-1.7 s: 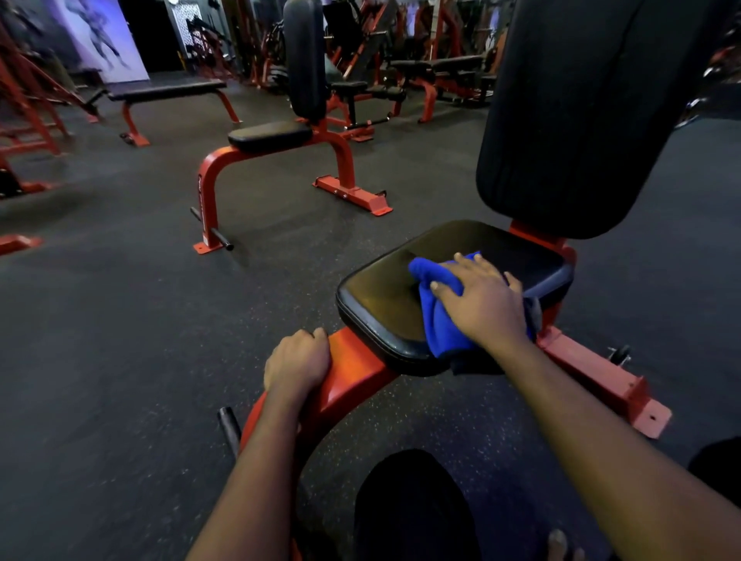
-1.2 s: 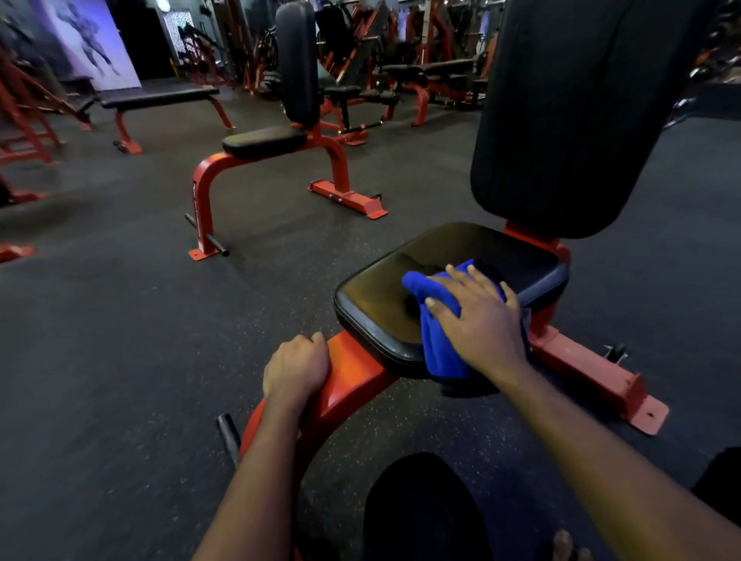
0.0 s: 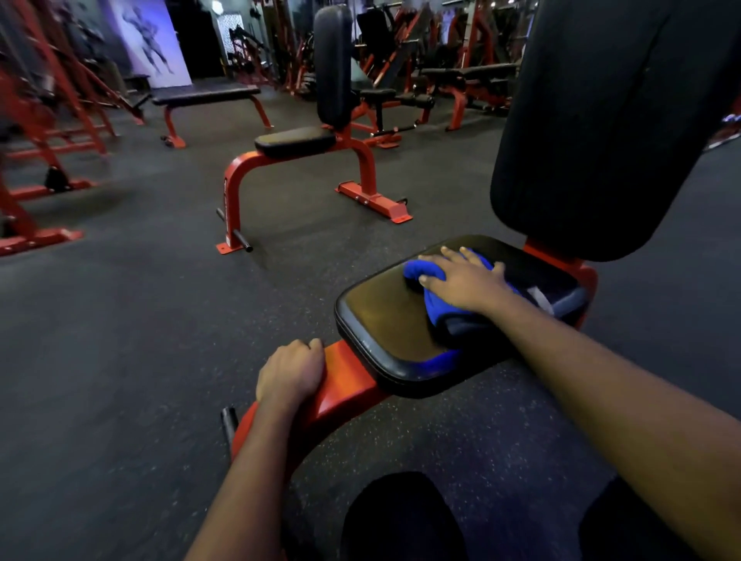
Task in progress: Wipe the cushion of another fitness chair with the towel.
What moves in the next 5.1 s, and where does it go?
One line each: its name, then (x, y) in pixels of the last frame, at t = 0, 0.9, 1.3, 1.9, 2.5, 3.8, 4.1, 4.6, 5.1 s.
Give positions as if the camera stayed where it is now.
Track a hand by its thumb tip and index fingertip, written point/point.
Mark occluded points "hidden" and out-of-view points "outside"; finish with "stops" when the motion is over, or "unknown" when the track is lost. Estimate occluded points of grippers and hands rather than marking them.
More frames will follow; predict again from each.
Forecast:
blue and black towel: (454, 298) (446, 274) (451, 281) (463, 292) (511, 316) (508, 279) (489, 266) (461, 255) (453, 255)
left hand: (309, 339)/(304, 358) (309, 339)/(304, 362) (308, 340)/(312, 363) (306, 336)/(315, 358) (374, 257)/(356, 273) (366, 261)/(354, 281) stops
right hand: (420, 277)/(422, 255) (421, 259)/(420, 242) (427, 274)/(411, 252) (436, 280)/(423, 257) (467, 297)/(459, 269) (488, 274)/(475, 246) (468, 245)/(463, 226) (437, 242)/(433, 231) (430, 240)/(422, 233)

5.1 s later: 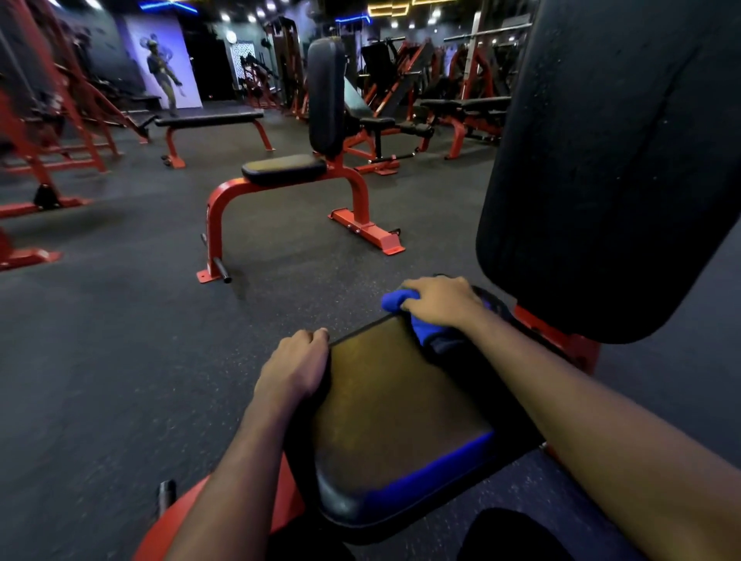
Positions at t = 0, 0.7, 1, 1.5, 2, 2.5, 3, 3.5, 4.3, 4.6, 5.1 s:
blue and black towel: (431, 318) (442, 373) (411, 341) (413, 417) (479, 446) (437, 474) (462, 463) (500, 440) (553, 378) (549, 379) (520, 345)
left hand: (319, 325)/(317, 341) (310, 326)/(316, 345) (288, 322)/(309, 350) (283, 326)/(299, 366) (337, 326)/(321, 336) (333, 329)/(319, 338) (333, 333)/(319, 340) (332, 333)/(320, 340) (329, 334)/(326, 341) stops
right hand: (404, 300)/(397, 289) (409, 374)/(384, 339) (381, 326)/(374, 302) (377, 393)/(362, 350) (468, 420)/(490, 377) (424, 443)/(462, 395) (417, 427)/(494, 402) (478, 412)/(571, 432) (541, 361)/(577, 356) (529, 346)/(540, 330) (499, 310)/(498, 300)

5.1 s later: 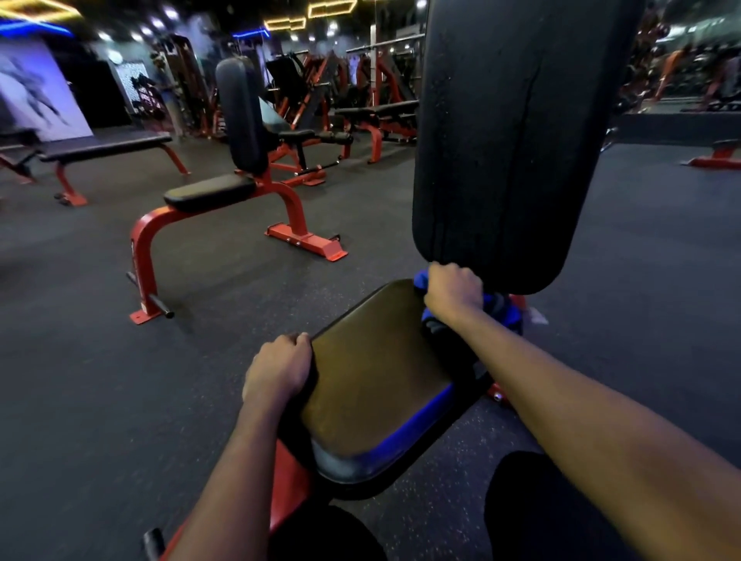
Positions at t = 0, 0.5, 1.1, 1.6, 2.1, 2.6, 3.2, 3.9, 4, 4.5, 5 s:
blue and black towel: (463, 310) (432, 294) (383, 291) (379, 295) (367, 305) (341, 324) (286, 385) (320, 452) (324, 456) (305, 439) (379, 309)
left hand: (299, 333)/(297, 342) (299, 328)/(296, 345) (288, 325)/(285, 345) (287, 326)/(290, 349) (243, 366)/(255, 397) (201, 458)/(202, 482) (189, 486)/(205, 507) (192, 485)/(200, 508) (192, 487)/(201, 510) (194, 482)/(200, 502) (195, 478)/(200, 491)
right hand: (442, 285)/(439, 277) (414, 276)/(411, 271) (361, 285)/(355, 280) (349, 299)/(351, 295) (341, 302)/(338, 298) (318, 320)/(320, 316) (250, 395)/(239, 387) (316, 530)/(314, 510) (326, 534)/(322, 512) (276, 498)/(282, 470) (357, 293)/(366, 290)

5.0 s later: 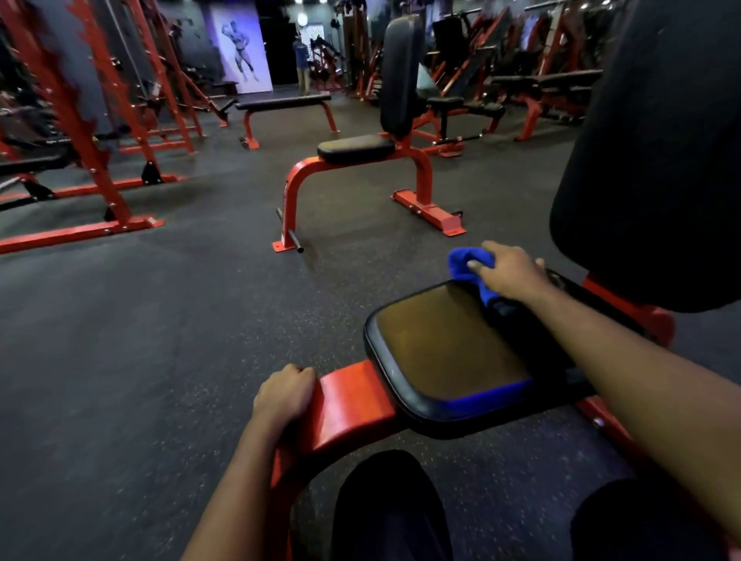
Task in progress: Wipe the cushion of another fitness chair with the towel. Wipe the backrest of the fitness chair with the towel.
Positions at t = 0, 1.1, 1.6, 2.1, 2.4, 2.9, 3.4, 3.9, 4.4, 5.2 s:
blue and black towel: (489, 283) (506, 219) (513, 231) (630, 247) (633, 239) (626, 241) (598, 241) (601, 241) (677, 258) (740, 174)
left hand: (302, 372)/(302, 384) (524, 163)/(505, 168) (531, 159)/(514, 148) (653, 193)/(630, 191) (678, 202)/(618, 181) (647, 199)/(592, 190) (615, 212)/(566, 211) (611, 211)/(567, 208) (728, 239)/(662, 206) outside
right hand: (470, 262)/(480, 262) (530, 170)/(539, 153) (639, 119)/(648, 101) outside outside outside outside outside outside outside

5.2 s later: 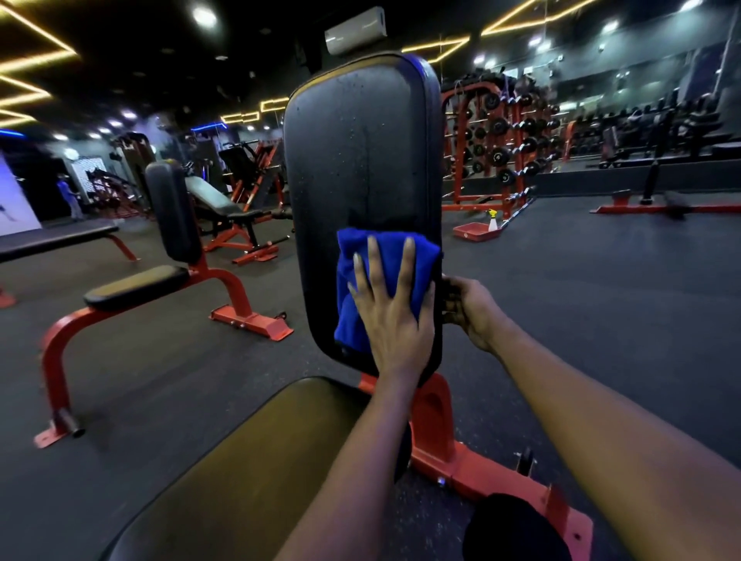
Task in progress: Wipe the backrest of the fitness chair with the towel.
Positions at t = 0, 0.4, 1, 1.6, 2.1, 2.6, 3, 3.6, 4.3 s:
blue and black towel: (382, 287) (375, 256) (374, 244) (331, 265) (319, 298) (317, 331) (315, 308) (319, 298) (316, 280)
left hand: (431, 283)/(404, 246) (424, 232)/(397, 195) (423, 227)/(406, 186) (359, 233)/(324, 207) (338, 263)/(303, 245) (328, 311)/(298, 304) (338, 286)/(305, 266) (346, 280)/(310, 259) (346, 256)/(318, 229)
right hand: (439, 277)/(424, 285) (440, 279)/(427, 286) (439, 277)/(428, 285) (444, 220)/(439, 211) (439, 219)/(451, 187) stops

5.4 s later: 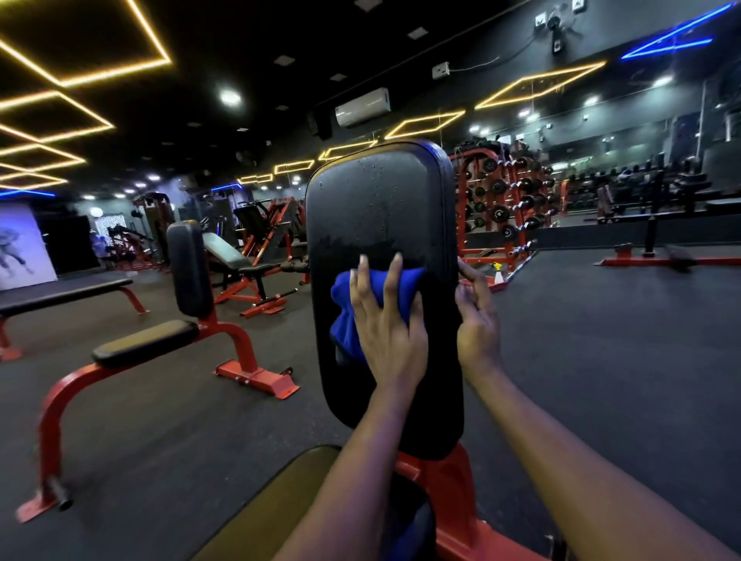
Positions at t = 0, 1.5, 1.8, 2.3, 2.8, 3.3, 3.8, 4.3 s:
blue and black towel: (370, 312) (375, 237) (391, 173) (353, 179) (326, 192) (311, 200) (318, 202) (318, 275)
left hand: (418, 293)/(398, 258) (418, 235)/(407, 198) (437, 186)/(434, 145) (397, 156)/(381, 135) (356, 158)/(340, 146) (335, 172)/(320, 154) (347, 180)/(333, 151) (340, 248)/(320, 224)
right hand: (455, 288)/(452, 261) (463, 200)/(440, 201) (460, 206)/(441, 217) (462, 210)/(447, 225) (464, 210)/(445, 226) (464, 210)/(440, 218) (463, 210)/(441, 226) (465, 210)/(443, 226)

